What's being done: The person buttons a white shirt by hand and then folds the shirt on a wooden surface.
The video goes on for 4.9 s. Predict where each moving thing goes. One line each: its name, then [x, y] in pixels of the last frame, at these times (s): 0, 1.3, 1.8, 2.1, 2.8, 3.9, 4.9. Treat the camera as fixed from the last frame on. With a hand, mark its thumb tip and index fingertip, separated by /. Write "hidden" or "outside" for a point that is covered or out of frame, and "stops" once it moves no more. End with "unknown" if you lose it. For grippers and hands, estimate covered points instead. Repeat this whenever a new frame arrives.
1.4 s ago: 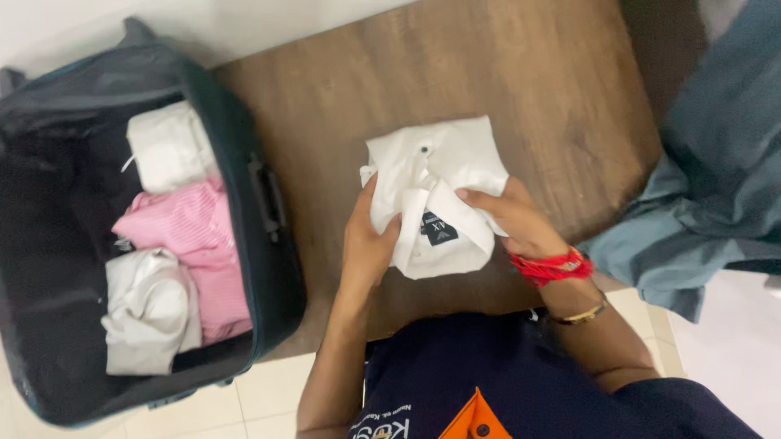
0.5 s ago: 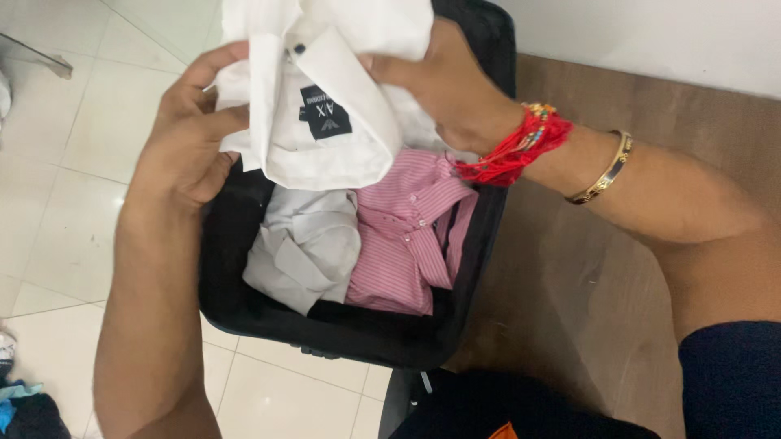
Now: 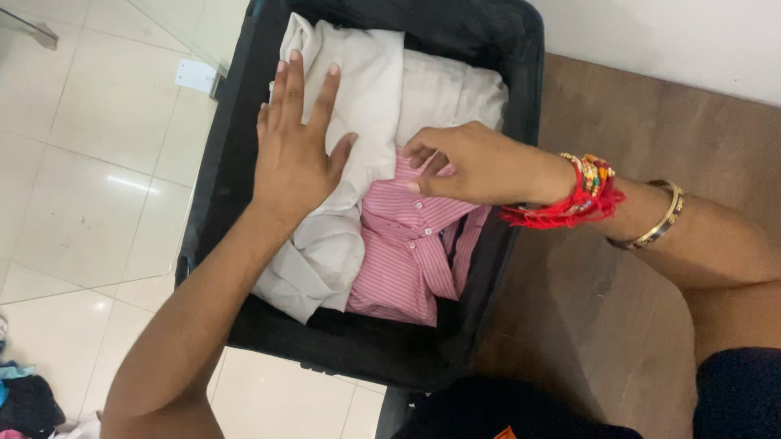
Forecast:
white polo shirt with black label: [348, 116] [448, 178] stops
white button-up dress shirt: hidden hidden hidden hidden hidden outside [738, 428]
left hand: [342, 136]/[325, 72] outside outside outside outside [584, 219]/[599, 168] [703, 267]/[735, 251]
right hand: [419, 190]/[412, 156] outside unknown

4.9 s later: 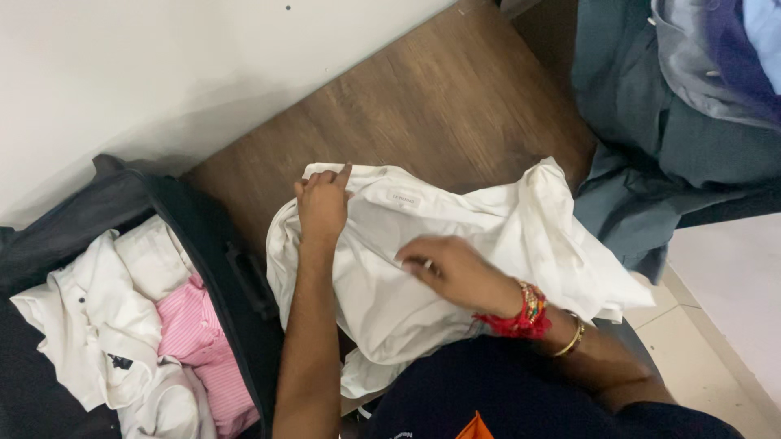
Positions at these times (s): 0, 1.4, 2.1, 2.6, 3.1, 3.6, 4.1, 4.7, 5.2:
white button-up dress shirt: [439, 256] [421, 259] [425, 254] [421, 232] [347, 121] [388, 204] [382, 209] [389, 202] [389, 229]
left hand: [348, 192]/[349, 168] [302, 199]/[274, 198] [313, 188]/[290, 177] [280, 148]/[270, 147] [88, 70]/[76, 75] [214, 214]/[195, 192] [209, 218]/[205, 204] [190, 222]/[183, 215] [180, 231]/[175, 223]
right hand: [407, 274]/[401, 264] [475, 184]/[486, 157] [479, 177]/[496, 161] [409, 91]/[415, 61] outside [452, 135]/[441, 91] [474, 97]/[470, 78] [490, 116]/[485, 82] [496, 81]/[507, 72]

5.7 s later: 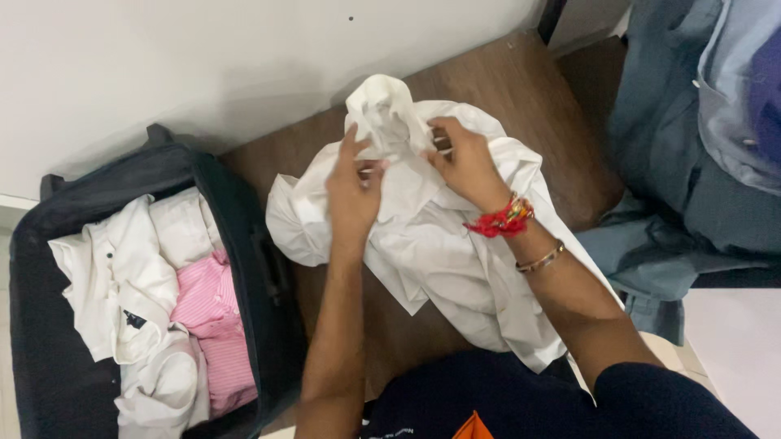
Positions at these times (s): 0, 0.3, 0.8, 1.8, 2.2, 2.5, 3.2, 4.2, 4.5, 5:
white button-up dress shirt: [427, 219] [429, 223] [432, 230] [441, 227] stops
left hand: [372, 168]/[353, 138] [369, 188]/[370, 174] [400, 207]/[394, 197] [420, 200]/[415, 194] [426, 200]/[421, 201] [429, 203]/[419, 197] [425, 206]/[413, 193] [418, 219]/[418, 213] [418, 211]/[417, 206] [432, 202]/[430, 198]
right hand: [430, 150]/[436, 126] [452, 186]/[458, 174] [450, 171]/[459, 172] [469, 166]/[465, 161] [455, 198]/[455, 183] [464, 182]/[470, 180] [495, 181]/[491, 160] [474, 210]/[475, 207] [467, 204]/[471, 203] [441, 206]/[444, 207]

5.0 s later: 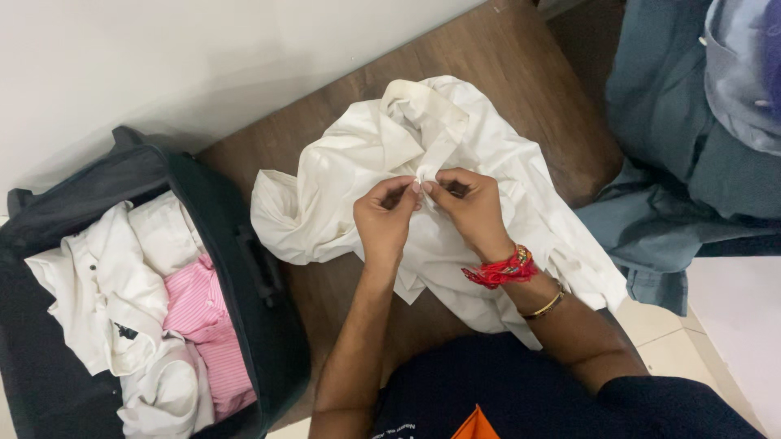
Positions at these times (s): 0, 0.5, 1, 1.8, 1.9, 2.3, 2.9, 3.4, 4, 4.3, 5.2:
left hand: [416, 183]/[415, 179] [369, 179]/[358, 156] [371, 223]/[368, 197] [399, 224]/[393, 217] [410, 217]/[405, 212] [400, 221]/[400, 217] [416, 181]/[417, 177] [419, 183]/[419, 179] [425, 187]/[430, 183] [429, 185]/[431, 186] [423, 188]/[420, 180]
right hand: [426, 187]/[430, 188] [486, 141]/[492, 137] [491, 191]/[493, 179] [477, 171]/[491, 173] [476, 156]/[489, 161] [478, 167]/[478, 163] [433, 183]/[435, 180] [427, 187]/[428, 187] [434, 188]/[434, 183] [427, 193]/[433, 185] [434, 194]/[432, 187]

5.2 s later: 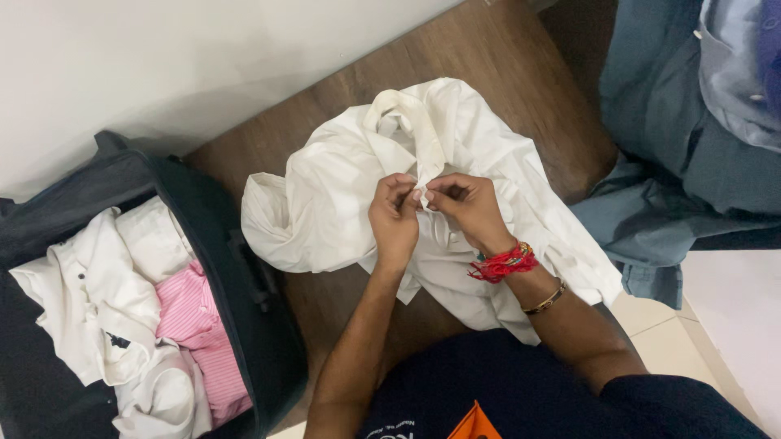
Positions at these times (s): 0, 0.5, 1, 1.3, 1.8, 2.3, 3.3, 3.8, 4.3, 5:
left hand: [417, 190]/[413, 181] [420, 193]/[413, 181] [420, 196]/[411, 183] [425, 208]/[438, 198] [427, 196]/[431, 188] [428, 204]/[432, 198] [400, 178]/[392, 165] [412, 217]/[411, 209] [414, 227]/[413, 222] [407, 206]/[404, 199]
right hand: [428, 195]/[426, 188] [432, 196]/[429, 191] [437, 194]/[432, 195] [441, 193]/[436, 193] [444, 197]/[438, 185] [441, 205]/[438, 197] [434, 200]/[434, 200] [440, 202]/[437, 196] [434, 206]/[431, 199] [417, 205]/[421, 198]

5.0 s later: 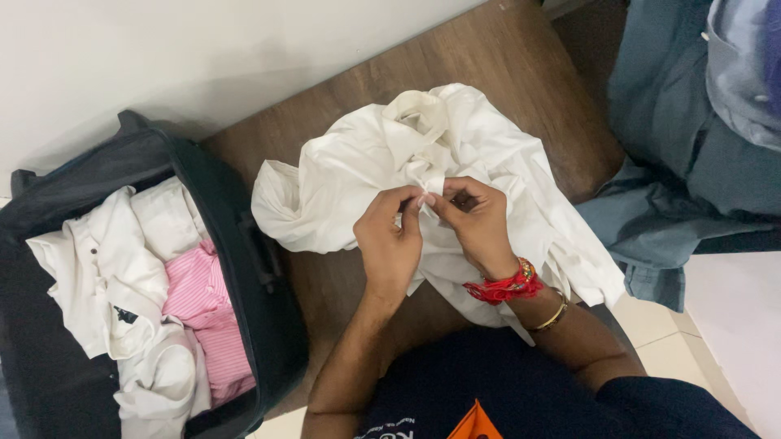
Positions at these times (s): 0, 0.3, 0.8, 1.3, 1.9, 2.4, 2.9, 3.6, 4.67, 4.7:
left hand: [418, 197]/[416, 190] [416, 197]/[412, 188] [416, 196]/[408, 182] [414, 196]/[402, 186] [415, 200]/[404, 193] [420, 200]/[411, 194] [417, 198]/[399, 189] stops

